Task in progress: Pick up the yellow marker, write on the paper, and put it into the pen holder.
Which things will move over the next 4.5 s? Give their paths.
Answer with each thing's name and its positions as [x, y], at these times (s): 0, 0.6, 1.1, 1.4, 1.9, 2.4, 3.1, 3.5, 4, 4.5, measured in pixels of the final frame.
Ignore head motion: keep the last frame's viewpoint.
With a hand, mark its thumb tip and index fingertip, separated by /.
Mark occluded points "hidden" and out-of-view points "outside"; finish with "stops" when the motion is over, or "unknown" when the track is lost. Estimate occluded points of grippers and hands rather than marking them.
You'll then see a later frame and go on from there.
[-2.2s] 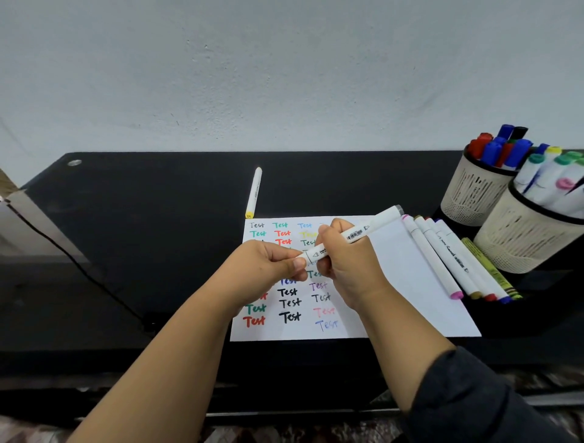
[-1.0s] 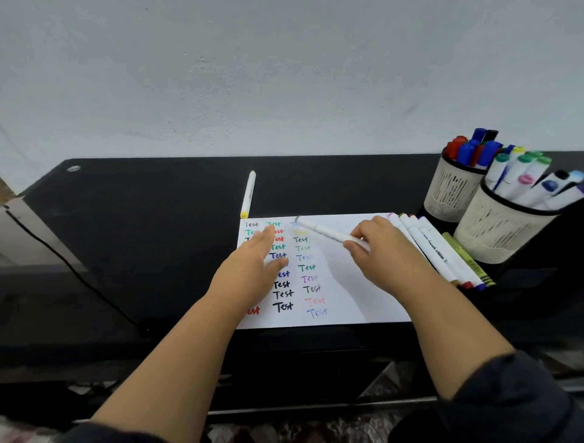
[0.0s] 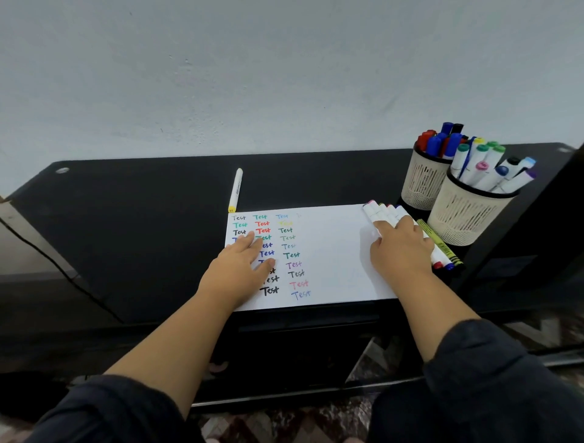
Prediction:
white marker with gray ends: [377, 224] hidden hidden hidden [384, 235] stops
white marker with yellow ends: [235, 190] [235, 190] [238, 188] [263, 186] [293, 209] [291, 226] [294, 218] [296, 219] [301, 218] [337, 204]
left hand: [272, 256]/[259, 232] [266, 247]/[247, 225] [264, 248]/[244, 222] [263, 248]/[244, 224] [257, 242]/[240, 213] [258, 245]/[256, 225] [260, 233]/[259, 217] [259, 233]/[259, 217] [262, 230]/[261, 218] [254, 233]/[252, 219]
right hand: [386, 236]/[381, 217] [289, 191]/[272, 179] [251, 204]/[236, 197] [263, 194]/[258, 190] [311, 204]/[315, 197] [293, 214]/[289, 218] [277, 206]/[273, 217] [278, 210]/[282, 225] [284, 214]/[290, 222] [317, 195]/[312, 200]

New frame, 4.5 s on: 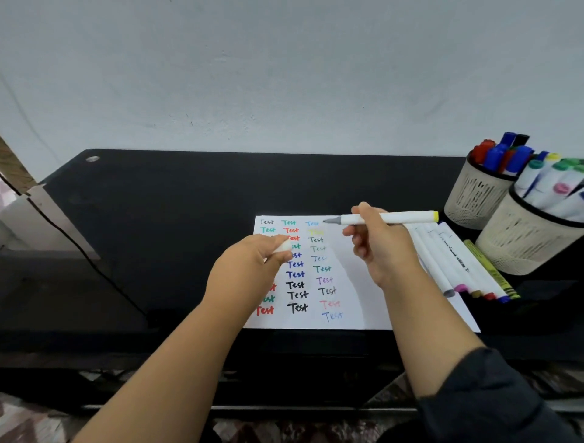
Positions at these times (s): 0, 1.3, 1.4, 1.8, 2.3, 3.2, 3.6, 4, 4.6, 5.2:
white marker with yellow ends: [381, 218] [372, 198] [369, 200] [373, 198] [375, 198] [379, 197] [393, 191] [391, 203] [382, 211] [384, 210]
left hand: [286, 243]/[284, 227] [296, 229]/[293, 214] [297, 229]/[295, 215] [297, 232]/[294, 217] stops
right hand: [357, 206]/[352, 211] [344, 202]/[358, 209] [343, 204]/[358, 210] [347, 207]/[361, 210] [352, 205]/[364, 210] [355, 208]/[367, 211] [365, 181]/[365, 200] [357, 200]/[373, 210] [356, 211]/[368, 216] [359, 212]/[369, 215]

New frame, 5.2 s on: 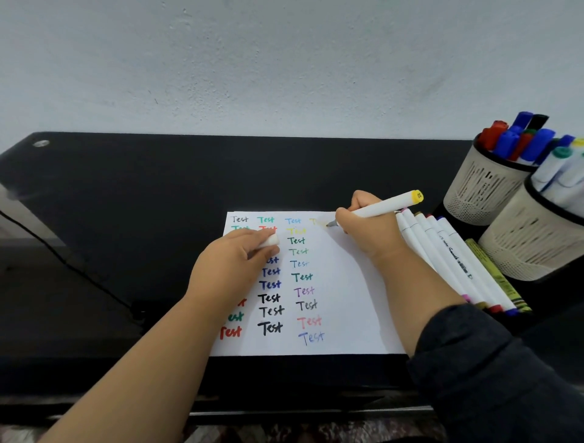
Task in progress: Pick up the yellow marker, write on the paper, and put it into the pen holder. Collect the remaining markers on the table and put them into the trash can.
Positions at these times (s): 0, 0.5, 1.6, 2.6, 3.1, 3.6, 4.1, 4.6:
white marker with yellow ends: [375, 209] [382, 198] [374, 248] [325, 236] [408, 218] outside [566, 162] [552, 182]
left hand: [274, 238]/[270, 217] [275, 236]/[273, 215] [300, 284]/[305, 259] [277, 255]/[279, 227] [378, 242]/[379, 190] [418, 245]/[399, 216] [401, 257]/[382, 222] [398, 255]/[382, 220]
right hand: [346, 210]/[357, 213] [344, 197]/[361, 205] [316, 238]/[346, 266] [352, 214]/[363, 236] [406, 231]/[401, 217] outside [574, 162]/[577, 170] [565, 176]/[581, 150]

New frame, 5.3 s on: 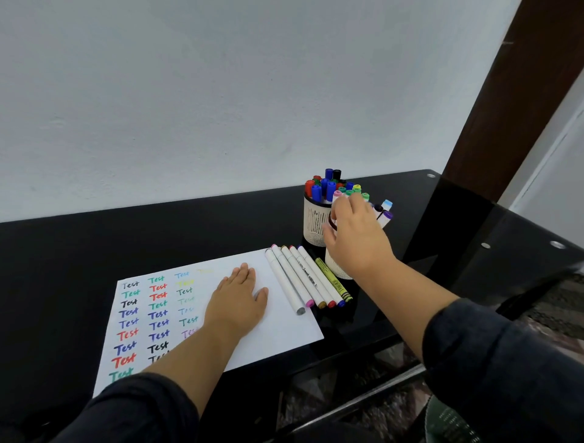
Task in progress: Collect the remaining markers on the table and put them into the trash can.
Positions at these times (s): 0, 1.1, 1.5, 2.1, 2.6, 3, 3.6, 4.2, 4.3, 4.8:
bunch of assorted markers: [310, 277] [298, 276] [299, 273] [300, 271] [305, 267] [305, 269] [303, 273] [309, 278] [308, 277] [306, 269]
right hand: [325, 219]/[334, 203] [280, 286]/[313, 259] [289, 286]/[309, 261] [301, 275]/[313, 246] [295, 274]/[308, 241] [302, 292]/[308, 242] [301, 279]/[288, 245] [311, 284]/[287, 256] [310, 279]/[284, 251] [315, 288]/[317, 268]

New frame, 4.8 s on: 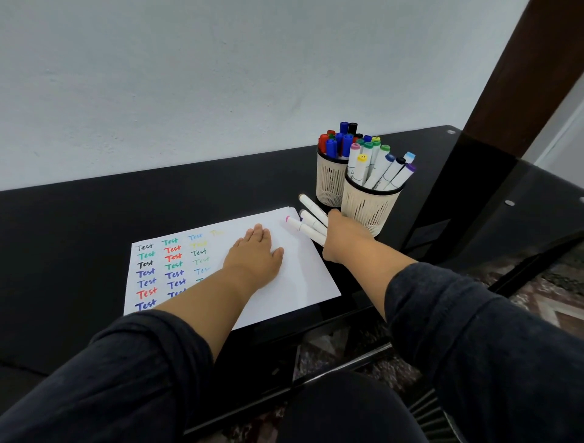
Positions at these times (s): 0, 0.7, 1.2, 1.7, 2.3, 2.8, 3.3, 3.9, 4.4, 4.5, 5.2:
bunch of assorted markers: [321, 228] [347, 247] [467, 288] [496, 365] [475, 417] [456, 412] stops
left hand: [277, 245]/[263, 224] [318, 261]/[312, 258] [456, 336]/[449, 321] [470, 365]/[460, 356] [461, 378]/[451, 370] [479, 367]/[466, 357] [487, 322]/[477, 300] [356, 287]/[350, 253] [228, 327]/[200, 272] [211, 335]/[173, 275] [177, 340]/[138, 289]
right hand: [331, 247]/[333, 227] [365, 274]/[357, 246] [498, 323]/[490, 296] [538, 398]/[523, 368] outside/[495, 412] [522, 394]/[513, 383] [535, 334]/[527, 325] [381, 297]/[374, 275] [305, 310]/[302, 242] [303, 308]/[301, 238] [306, 295]/[313, 237]

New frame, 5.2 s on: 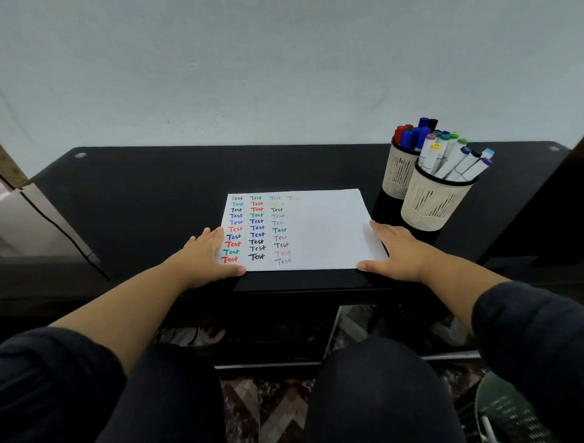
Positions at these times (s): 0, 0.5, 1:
white paper with colored writing: [299, 229] [310, 223] [314, 219]
left hand: [247, 267]/[225, 225] [263, 252]/[240, 212] [270, 245]/[246, 208]
right hand: [356, 263]/[373, 217] [366, 246]/[381, 209] [373, 237]/[387, 205]

